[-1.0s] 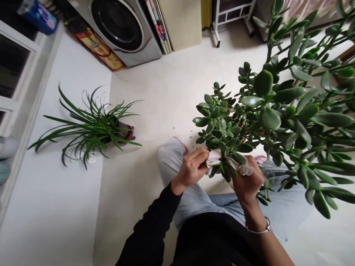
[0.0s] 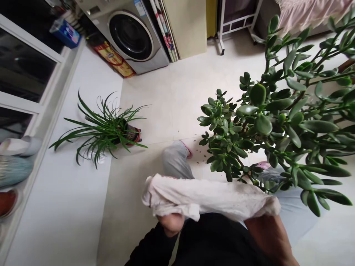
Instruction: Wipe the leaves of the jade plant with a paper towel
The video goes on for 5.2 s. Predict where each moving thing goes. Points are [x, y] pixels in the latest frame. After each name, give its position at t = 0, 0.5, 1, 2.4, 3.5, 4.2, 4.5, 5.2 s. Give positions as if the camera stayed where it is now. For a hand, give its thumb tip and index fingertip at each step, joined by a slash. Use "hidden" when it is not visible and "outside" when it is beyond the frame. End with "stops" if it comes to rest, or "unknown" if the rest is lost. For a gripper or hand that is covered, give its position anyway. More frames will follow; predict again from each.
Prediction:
white paper towel: [211, 197] [256, 180] [236, 163] [232, 165] [245, 186] [262, 177] [259, 179] [239, 159]
left hand: [167, 196]/[166, 179] [219, 153]/[229, 155] [227, 155]/[230, 154] [222, 151]/[225, 155] [233, 192]/[239, 185] [240, 144]/[242, 146] [233, 147]/[247, 144] [230, 148]/[241, 150]
right hand: [268, 201]/[243, 193] [247, 192]/[259, 178] [247, 170]/[239, 154] [246, 167]/[237, 161] [240, 200]/[247, 177] [248, 186]/[256, 169] [254, 189]/[250, 172] [238, 170]/[230, 155]

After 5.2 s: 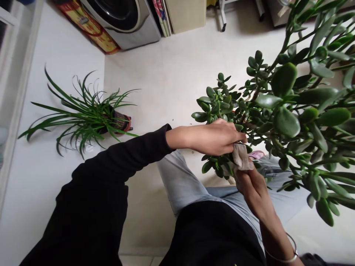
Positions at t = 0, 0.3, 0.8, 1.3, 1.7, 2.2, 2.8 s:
white paper towel: [242, 158] [249, 156] [257, 164] [264, 178] [241, 152] [243, 151] [242, 158]
left hand: [234, 146]/[244, 148] [235, 145]/[246, 147] [233, 145]/[250, 142] [231, 145]/[257, 136] [226, 145]/[255, 131] [226, 147]/[261, 130] [223, 147]/[263, 132]
right hand: [240, 170]/[232, 153] [241, 169]/[240, 148] [246, 175]/[243, 164] [253, 193]/[256, 171] [244, 166]/[236, 151] [247, 164]/[238, 149] [246, 173]/[240, 156]

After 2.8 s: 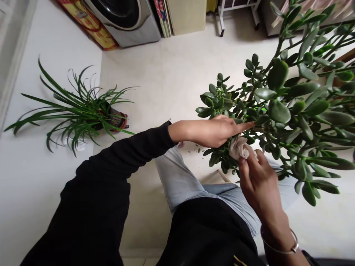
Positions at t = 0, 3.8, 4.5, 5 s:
white paper towel: [239, 149] hidden [246, 192] [238, 182]
jade plant in an orange pot: [280, 107] hidden [271, 129] [271, 129]

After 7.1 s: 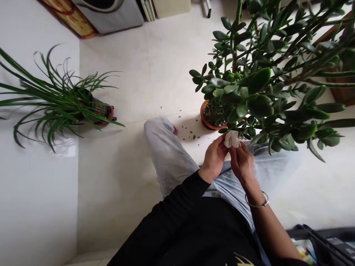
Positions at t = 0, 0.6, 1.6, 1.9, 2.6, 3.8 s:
white paper towel: [232, 140] [233, 141] [241, 146] [238, 141] [240, 143] [243, 137]
left hand: [222, 138]/[229, 133] [223, 137]/[230, 133] [221, 137]/[223, 135] [223, 132]/[231, 128] [220, 131]/[228, 126] [222, 129]/[228, 127]
right hand: [230, 150]/[226, 150] [231, 150]/[227, 150] [242, 152]/[235, 154] [235, 148]/[231, 145] [239, 151]/[235, 146] [241, 144]/[235, 147]

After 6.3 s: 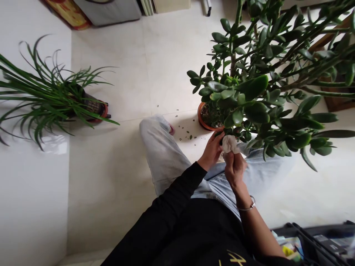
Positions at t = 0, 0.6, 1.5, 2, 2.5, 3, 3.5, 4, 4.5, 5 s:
white paper towel: [230, 144] [235, 142] [227, 136] [227, 135] [219, 151] [219, 139] [215, 145] [194, 148] [210, 121] [211, 123]
right hand: [230, 153]/[225, 150] [234, 149]/[229, 149] [226, 143]/[227, 129] [225, 143]/[224, 132] [218, 160]/[218, 147] [215, 150]/[219, 137] [213, 154]/[211, 145] [202, 165]/[198, 150] [233, 141]/[231, 136] [236, 136]/[233, 127]

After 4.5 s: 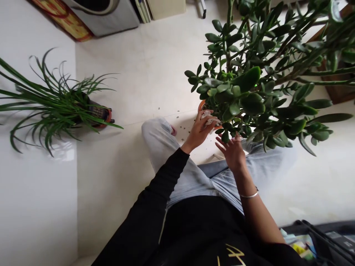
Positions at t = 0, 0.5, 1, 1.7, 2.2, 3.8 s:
white paper towel: [209, 117] [210, 120] [215, 118] [215, 114] [215, 110] [191, 125]
left hand: [216, 121]/[217, 121] [215, 119]/[210, 119] [217, 113]/[217, 116] [217, 118]/[221, 118] [214, 117]/[218, 114] [191, 118]/[193, 121]
right hand: [233, 136]/[231, 132] [235, 131]/[232, 123] [235, 125]/[230, 120] [233, 122]/[229, 119] [233, 123]/[232, 118] [233, 123]/[232, 118]

